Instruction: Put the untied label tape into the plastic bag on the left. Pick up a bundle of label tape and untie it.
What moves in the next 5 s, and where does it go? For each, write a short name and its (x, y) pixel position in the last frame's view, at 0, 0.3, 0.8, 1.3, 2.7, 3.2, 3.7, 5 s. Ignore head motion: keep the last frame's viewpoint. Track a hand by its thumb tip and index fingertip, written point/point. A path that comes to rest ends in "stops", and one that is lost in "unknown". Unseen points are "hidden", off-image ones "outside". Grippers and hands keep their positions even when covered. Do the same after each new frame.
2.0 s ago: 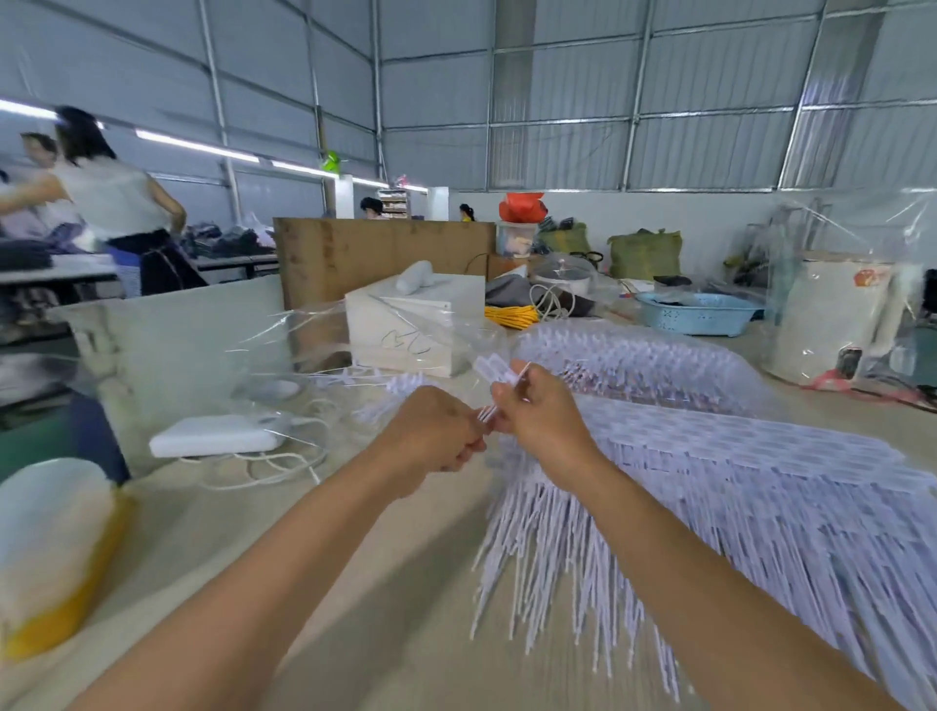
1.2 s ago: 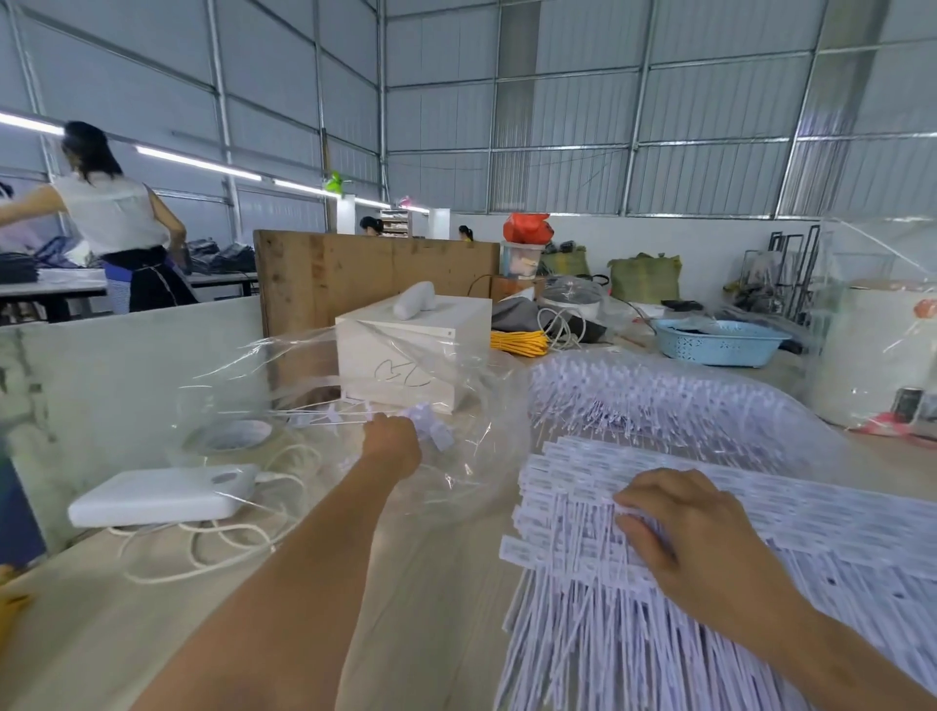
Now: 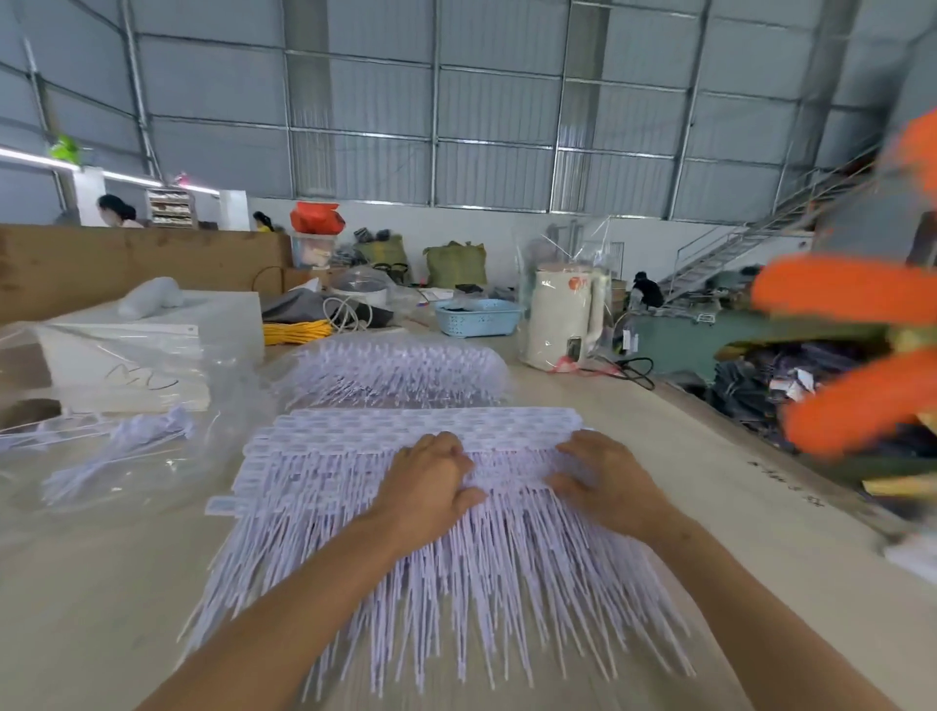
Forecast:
white label tie bundle: hidden (528, 462) (526, 441) (524, 413) (548, 431) (539, 433) (520, 440) (498, 437)
left hand: (484, 482)/(473, 461) (485, 455)/(477, 442) (472, 442)/(457, 443) (475, 424)/(485, 401) (542, 420)/(551, 434) (541, 450)/(531, 400) (516, 444)/(513, 454) (496, 459)/(502, 406)
right hand: (544, 474)/(554, 442) (554, 479)/(578, 444) (582, 449)/(592, 439) (584, 414)/(577, 410) (589, 407)/(593, 426) (531, 417)/(558, 429) (525, 435)/(537, 451) (482, 437)/(506, 444)

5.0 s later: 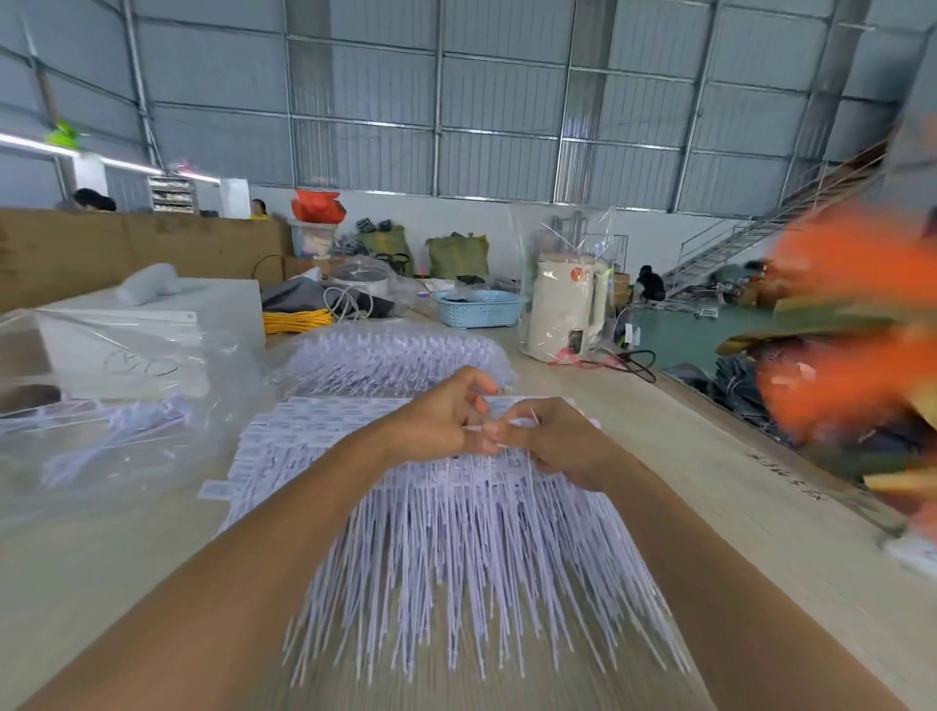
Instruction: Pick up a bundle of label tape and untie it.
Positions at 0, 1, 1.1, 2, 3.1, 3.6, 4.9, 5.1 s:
white label tie bundle: (495, 427) (485, 422) (494, 419) (473, 432) (488, 417) (477, 415) (516, 385) (512, 394)
left hand: (493, 449)/(499, 396) (465, 408)/(451, 425) (472, 415)/(468, 433) (463, 433)/(441, 444) (443, 434)/(464, 435) (464, 439)/(458, 412) (475, 380)/(469, 396) (520, 374)/(528, 439)
right hand: (479, 427)/(503, 433) (497, 418)/(506, 432) (498, 405)/(514, 416) (458, 437)/(481, 449) (494, 386)/(504, 396) (463, 424)/(470, 417) (488, 358)/(501, 369) (495, 347)/(496, 361)

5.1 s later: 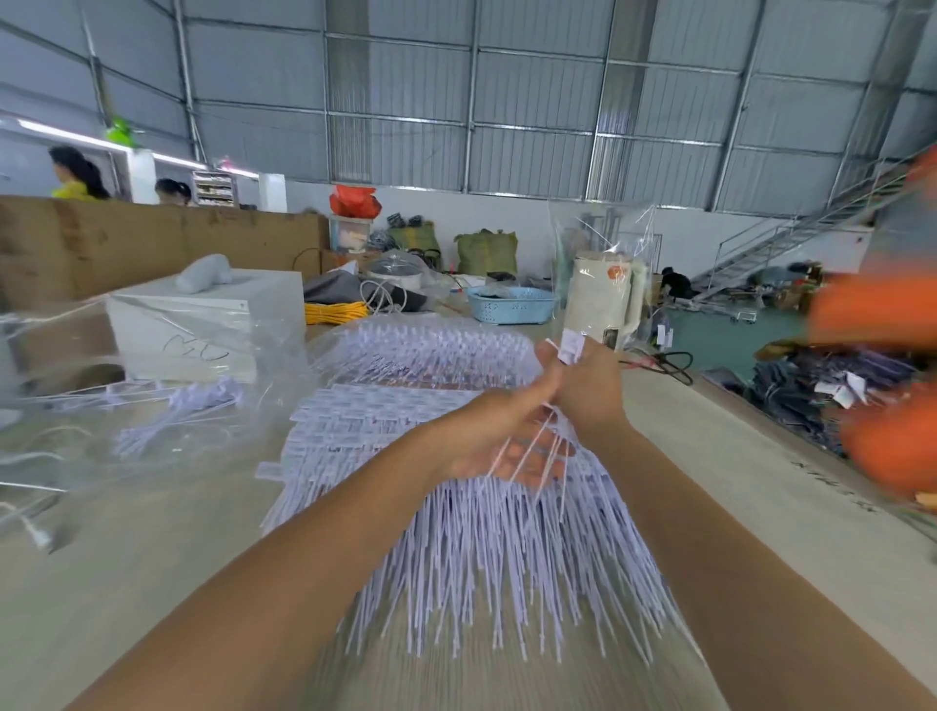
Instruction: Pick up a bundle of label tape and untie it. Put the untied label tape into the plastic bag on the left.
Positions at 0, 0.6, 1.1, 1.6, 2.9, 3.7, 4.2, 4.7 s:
white label tie bundle: (556, 388) (454, 398) (160, 400) (193, 391) hidden hidden hidden hidden
white label tie bundle: hidden hidden hidden hidden (491, 445) (457, 417) (490, 403) (498, 426)
left hand: (569, 369)/(571, 433) (399, 428)/(404, 452) (82, 434)/(107, 454) (151, 408)/(153, 405) (477, 452)/(472, 427) (459, 419)/(435, 430) (492, 398)/(489, 417) (503, 418)/(498, 437)
right hand: (539, 342)/(540, 356) (431, 381)/(451, 396) (230, 430)/(239, 405) (344, 426)/(336, 420) (524, 445)/(516, 445) (459, 412)/(461, 432) (503, 390)/(497, 400) (520, 387)/(536, 394)

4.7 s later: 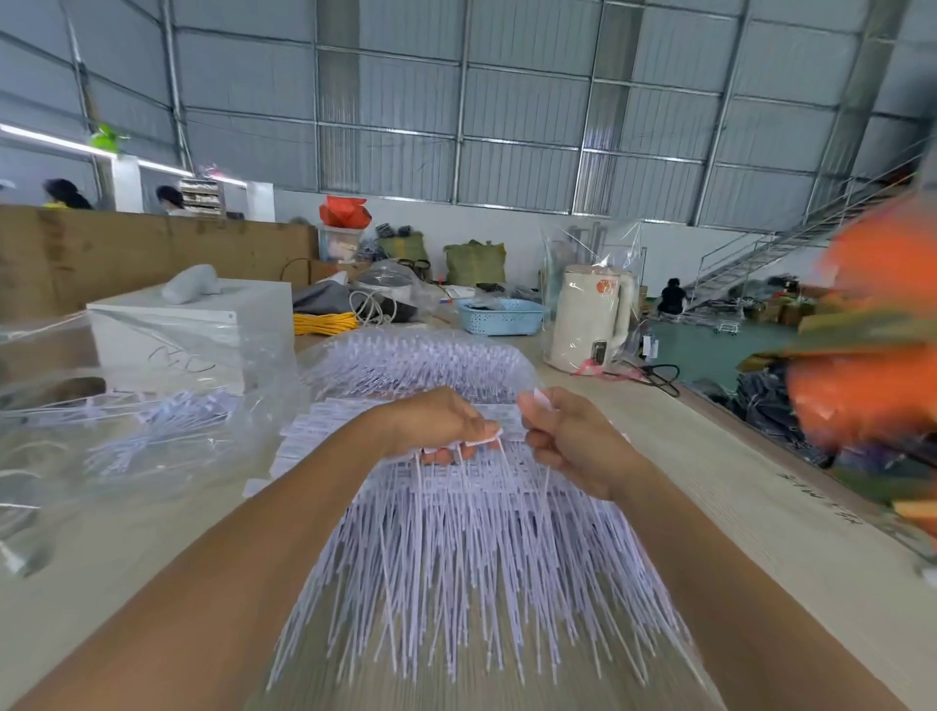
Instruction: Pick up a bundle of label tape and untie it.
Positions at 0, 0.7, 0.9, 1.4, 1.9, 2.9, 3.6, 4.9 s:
white label tie bundle: (492, 441) (506, 435) (513, 435) (508, 430) (511, 428) (502, 431) (507, 430) (542, 405)
left hand: (498, 433)/(492, 452) (510, 446)/(498, 454) (507, 430)/(498, 456) (505, 428)/(485, 438) (479, 457)/(494, 447) (497, 422)/(491, 435) (479, 444)/(508, 436) (424, 385)/(412, 412)
right hand: (514, 401)/(529, 409) (515, 431)/(527, 438) (505, 434)/(518, 447) (514, 418)/(518, 429) (486, 443)/(520, 434) (512, 418)/(506, 432) (495, 430)/(522, 431) (526, 390)/(537, 418)

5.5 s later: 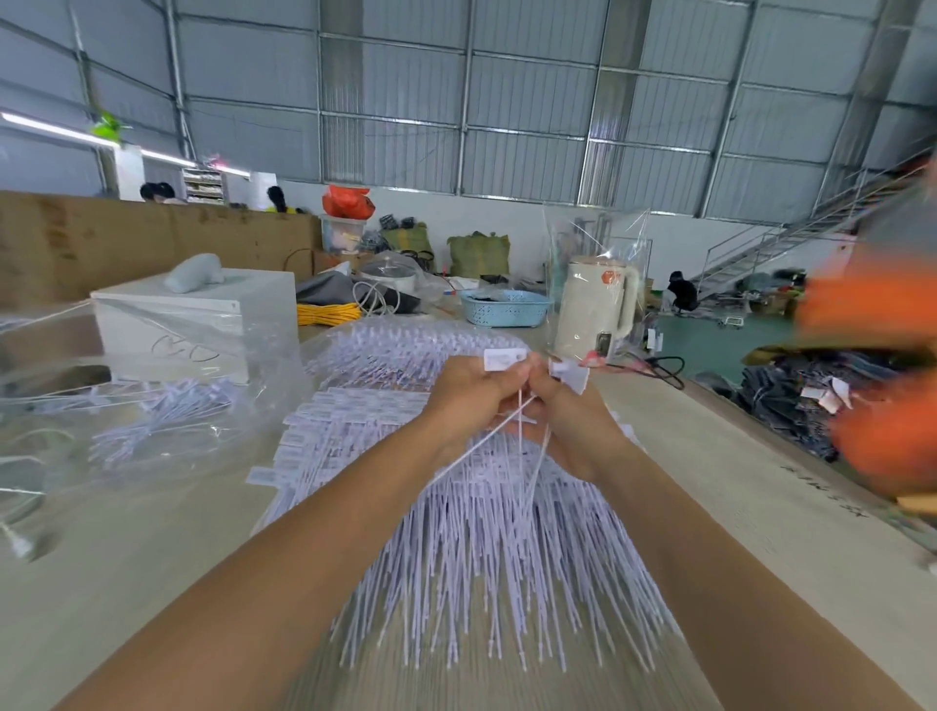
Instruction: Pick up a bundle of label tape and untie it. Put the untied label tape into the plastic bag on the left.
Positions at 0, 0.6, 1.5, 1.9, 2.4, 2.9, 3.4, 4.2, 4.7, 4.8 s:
white label tie bundle: (527, 384) (537, 379) (419, 322) (298, 377) (175, 395) (155, 402) hidden hidden hidden hidden
white label tie bundle: hidden hidden hidden hidden hidden hidden hidden (519, 446) (522, 426) (527, 414)
left hand: (535, 361)/(538, 374) (550, 371)/(547, 402) (419, 358)/(440, 365) (259, 429)/(283, 443) (116, 393)/(113, 396) (190, 412)/(195, 398) (464, 456)/(468, 443) (481, 426)/(468, 399) (471, 427)/(460, 408) (476, 410)/(465, 396)
right hand: (523, 356)/(504, 372) (536, 324)/(543, 338) (419, 427)/(407, 443) (373, 487)/(366, 486) (288, 436)/(280, 452) (316, 452)/(305, 463) (491, 443)/(476, 447) (579, 471)/(593, 486) (591, 438)/(588, 446) (580, 431)/(584, 417)

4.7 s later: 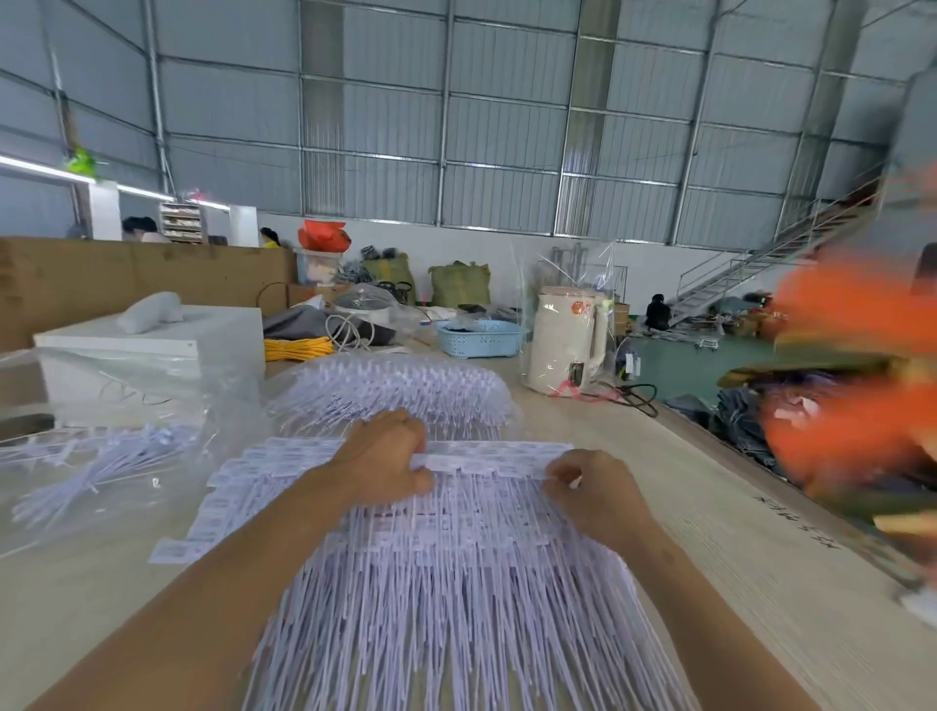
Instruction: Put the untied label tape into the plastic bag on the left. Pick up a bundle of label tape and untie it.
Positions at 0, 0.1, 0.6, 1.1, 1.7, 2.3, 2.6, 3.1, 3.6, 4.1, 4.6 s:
white label tie bundle: (486, 468) (491, 455) (495, 444) (516, 466) (530, 460) (509, 463) (521, 464) (508, 468) (501, 474) (490, 472) (504, 463)
left hand: (431, 472)/(420, 451) (436, 454)/(424, 439) (428, 462)/(432, 447) (520, 477)/(521, 440) (523, 456)/(515, 482) (514, 450)/(497, 467) (518, 452)/(511, 473) (500, 491)/(497, 451) (500, 467)/(480, 490) (496, 455)/(484, 472) (469, 485)/(486, 478)
right hand: (556, 479)/(554, 488) (545, 471)/(549, 456) (553, 433)/(557, 428) (521, 489)/(514, 457) (532, 456)/(536, 466) (530, 452)/(529, 463) (557, 441)/(555, 454) (494, 473)/(507, 471) (495, 482)/(497, 494) (499, 465)/(492, 470) (508, 446)/(547, 450)

